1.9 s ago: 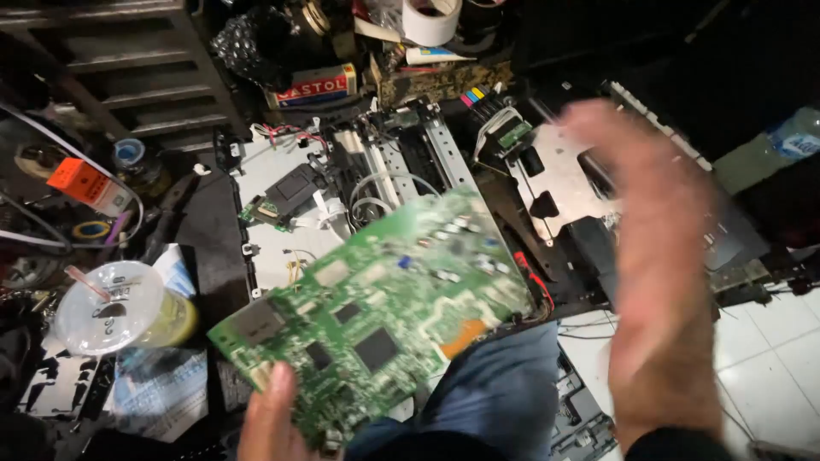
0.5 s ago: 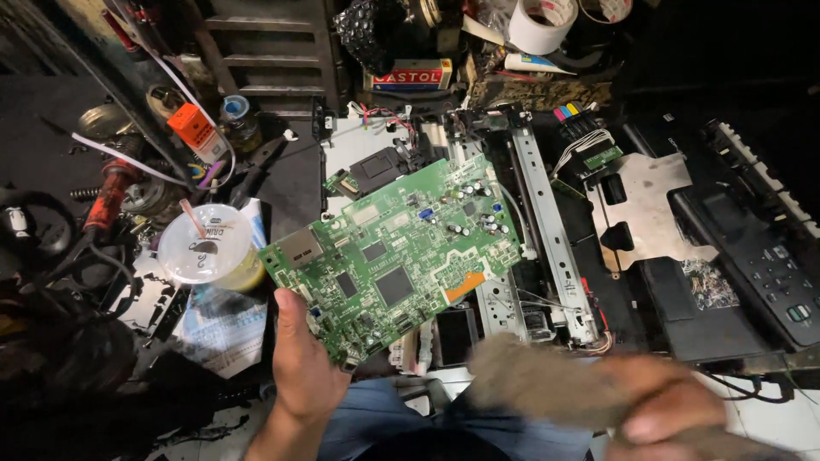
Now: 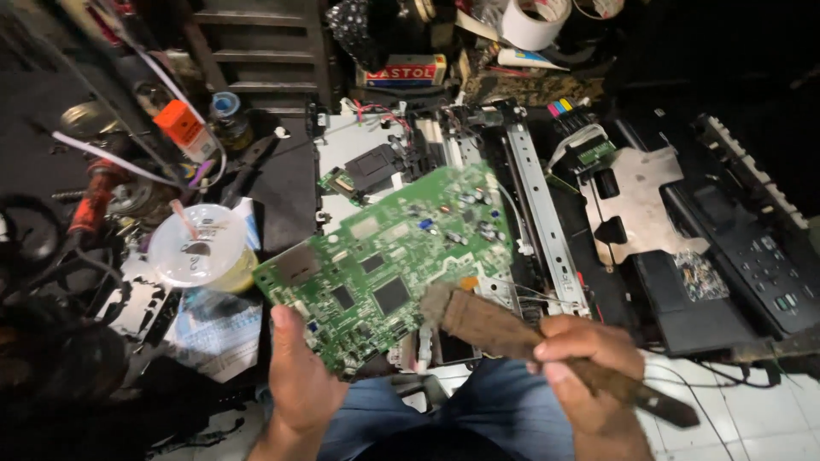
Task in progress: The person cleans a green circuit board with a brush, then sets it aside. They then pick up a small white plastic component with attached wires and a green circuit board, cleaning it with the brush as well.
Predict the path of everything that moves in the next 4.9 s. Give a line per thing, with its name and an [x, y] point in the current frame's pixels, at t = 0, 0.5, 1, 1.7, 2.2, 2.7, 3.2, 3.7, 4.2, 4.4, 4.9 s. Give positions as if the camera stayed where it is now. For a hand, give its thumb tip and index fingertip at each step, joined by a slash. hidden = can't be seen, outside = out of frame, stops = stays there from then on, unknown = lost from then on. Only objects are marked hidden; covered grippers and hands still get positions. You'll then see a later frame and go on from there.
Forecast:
green circuit board: [388, 265] [348, 267] [351, 265] [356, 262] [354, 264] [341, 267] [355, 262] [373, 264] [381, 271] [383, 272] [394, 281]
wooden-handled brush: [545, 348] [562, 346] [594, 332] [555, 369] [558, 340] [530, 370] [507, 371] [501, 382] [502, 357] [504, 349] [477, 381]
left hand: [274, 310]/[301, 270] [247, 307]/[269, 318] unknown
right hand: [557, 358]/[549, 347] [587, 352]/[576, 342] [589, 349]/[580, 340] [567, 376]/[562, 367] [561, 359]/[560, 350] [526, 376]/[521, 370] [511, 382]/[506, 372] [503, 392]/[500, 384] [501, 377]/[500, 368] [501, 374]/[499, 368] [483, 391]/[480, 382]

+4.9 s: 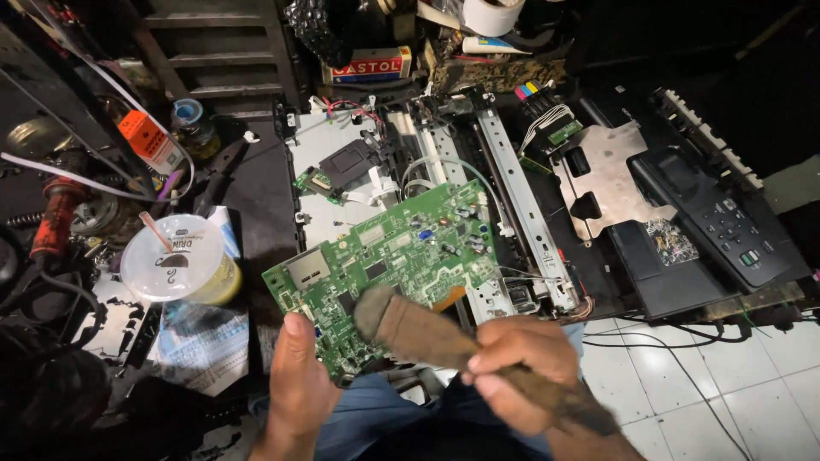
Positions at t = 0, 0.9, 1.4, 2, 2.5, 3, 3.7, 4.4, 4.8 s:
green circuit board: [384, 273] [401, 274] [401, 272] [388, 256] [387, 202] [415, 151] [421, 144] [407, 150] [376, 111]
wooden-handled brush: [477, 359] [470, 378] [469, 353] [457, 374] [469, 336] [448, 298] [428, 280] [433, 284] [490, 279]
left hand: [291, 322]/[310, 352] [303, 314]/[320, 323] [290, 326]/[366, 309] [316, 321]/[321, 354] [322, 273]/[321, 312] [322, 197]/[331, 217] [310, 174]/[320, 203] [309, 177]/[325, 219] [293, 139]/[330, 191]
right hand: [483, 368]/[479, 359] [474, 390]/[468, 381] [465, 377]/[468, 367] [450, 386]/[453, 382] [468, 358]/[468, 348] [441, 317]/[441, 310] [419, 299]/[422, 288] [425, 302]/[429, 289] [489, 317]/[499, 298]

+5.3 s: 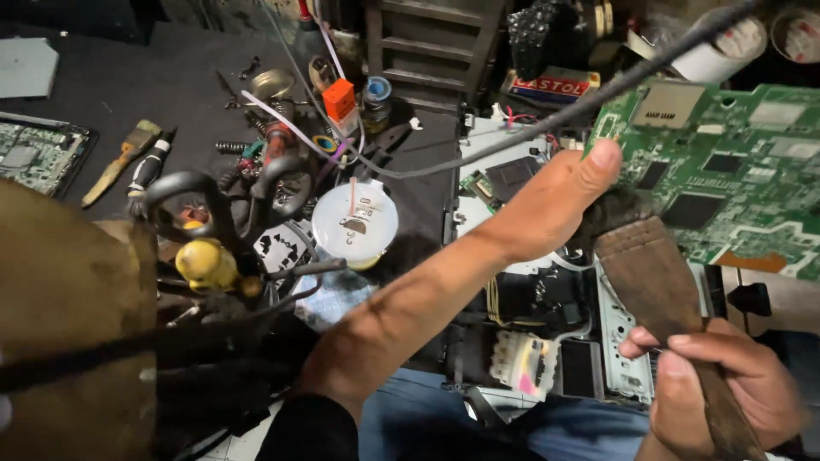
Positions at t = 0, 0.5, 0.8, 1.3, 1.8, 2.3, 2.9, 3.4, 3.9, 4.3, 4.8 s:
green circuit board: [717, 173] [683, 165] [643, 192] [611, 203] [613, 211] [591, 199] [575, 204] [552, 204] [539, 205] [553, 212] [598, 223]
wooden-handled brush: [673, 320] [665, 330] [608, 369] [648, 366] [673, 374] [639, 391] [654, 363] [626, 387] [632, 397] [651, 394] [639, 364]
left hand: [604, 148]/[576, 194] [565, 177]/[548, 226] [491, 236]/[517, 230] [480, 248]/[486, 293] [479, 252]/[488, 296] [458, 247]/[469, 293] [434, 248]/[492, 238] [415, 271]/[438, 242] [414, 273]/[407, 247] [438, 263]/[450, 240] [467, 277]/[531, 253]
right hand: [673, 367]/[665, 332] [679, 384]/[668, 358] [623, 399]/[600, 396] [634, 389]/[634, 383] [648, 404]/[660, 391] [634, 422]/[634, 412] [631, 389]/[630, 390] [626, 414]/[617, 422] [630, 413]/[616, 411] [644, 405]/[629, 397] [626, 381]/[625, 374]

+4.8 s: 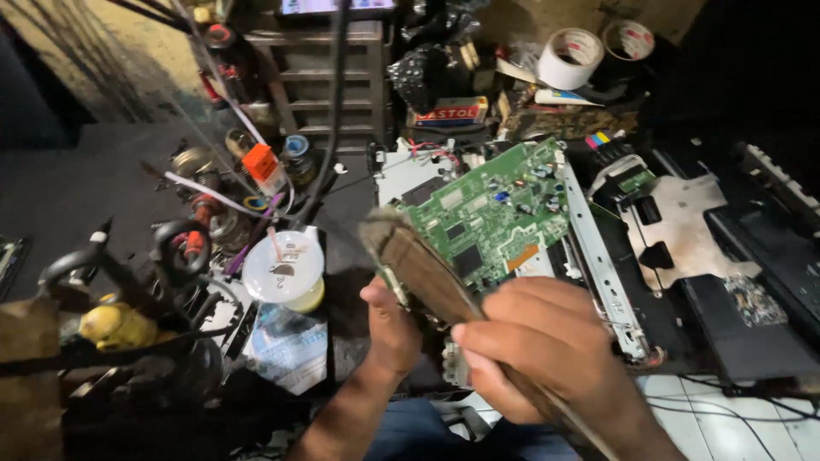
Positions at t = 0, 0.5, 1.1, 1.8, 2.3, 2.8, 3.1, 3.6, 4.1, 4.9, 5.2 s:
green circuit board: [471, 224] [477, 236] [455, 233] [461, 229] [451, 234] [451, 238] [450, 236] [421, 236] [421, 237] [408, 233] [387, 232]
wooden-handled brush: [474, 327] [509, 320] [541, 301] [524, 314] [612, 264] [643, 243] [635, 247] [644, 266] [622, 285] [530, 322] [627, 317]
left hand: [367, 292]/[433, 261] [397, 275]/[425, 260] [416, 280]/[411, 307] [417, 281]/[425, 263] [415, 287]/[412, 256] [420, 292]/[425, 280] [417, 292]/[418, 269] [371, 283]/[344, 289] [376, 290]/[364, 264] [368, 295]/[363, 293] [344, 296]/[325, 272]
right hand: [467, 343]/[465, 337] [508, 327]/[498, 321] [542, 290]/[533, 294] [519, 313]/[510, 319] [608, 257]/[603, 248] [631, 238]/[615, 245] [619, 243]/[611, 251] [632, 262]/[652, 244] [604, 276]/[619, 262] [515, 320]/[522, 320] [607, 307]/[603, 309]

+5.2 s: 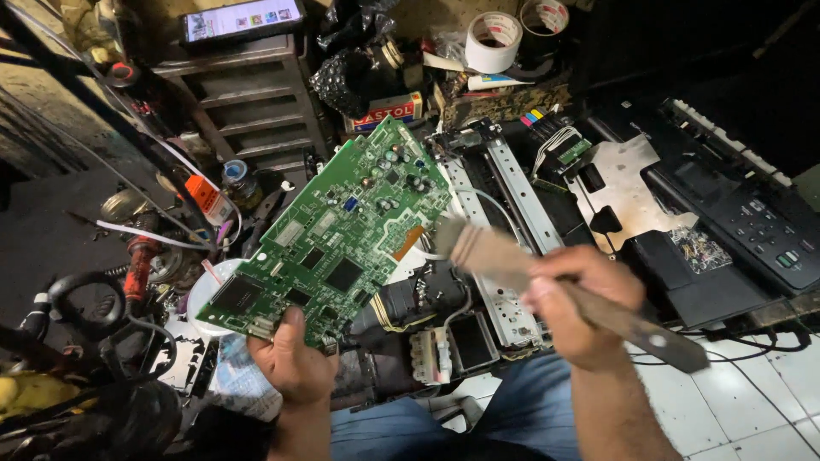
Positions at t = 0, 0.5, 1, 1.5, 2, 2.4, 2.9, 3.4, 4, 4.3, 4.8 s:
green circuit board: [331, 243] [346, 244] [348, 246] [343, 249] [341, 238] [345, 241] [362, 243] [373, 250] [348, 235] [395, 234] [488, 198]
wooden-handled brush: [557, 288] [523, 280] [482, 289] [535, 257] [487, 336] [502, 304] [477, 336] [459, 304] [596, 270] [559, 329] [633, 291]
left hand: [295, 315]/[273, 294] [312, 321]/[298, 323] [309, 315]/[288, 294] [308, 314]/[294, 321] [268, 330]/[271, 321] [256, 328]/[257, 328] [278, 335]/[307, 351] [309, 320]/[307, 304] [289, 314]/[289, 330] [350, 325]/[300, 295] [459, 370]/[444, 296]
right hand: [539, 281]/[535, 284] [509, 295]/[509, 288] [463, 288]/[469, 293] [511, 257]/[511, 253] [474, 324]/[471, 327] [482, 316]/[487, 309] [463, 336]/[465, 341] [444, 327]/[437, 305] [592, 299]/[590, 257] [535, 289]/[516, 258] [573, 228]/[574, 234]

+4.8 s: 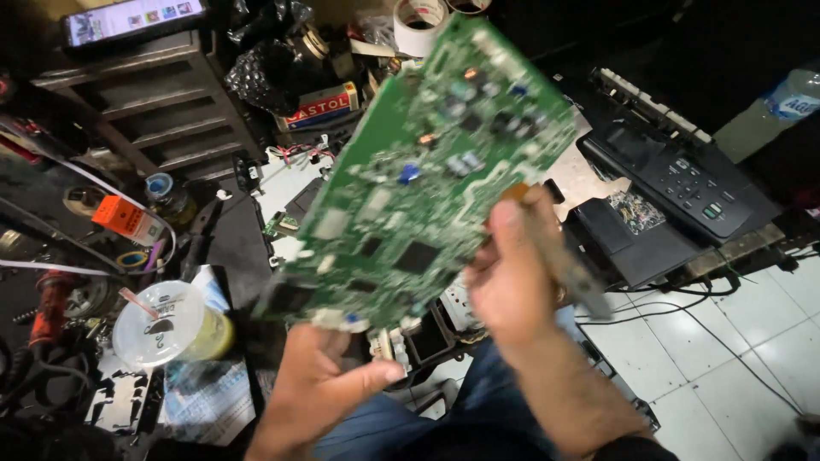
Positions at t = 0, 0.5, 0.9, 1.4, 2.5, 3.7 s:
green circuit board: [413, 186] [365, 261] [347, 248] [297, 238] [220, 261] [341, 261]
wooden-handled brush: [561, 262] [477, 201] [525, 188] [466, 271] [462, 329] [523, 213]
left hand: [402, 365]/[383, 291] [376, 345]/[358, 357] [346, 317]/[314, 382] [318, 309]/[312, 381] [275, 329]/[256, 360] [327, 317]/[331, 306]
right hand: [498, 207]/[503, 212] [417, 207]/[422, 203] [513, 216]/[485, 188] [459, 294]/[441, 291] [451, 344]/[439, 346] [551, 241]/[528, 221]

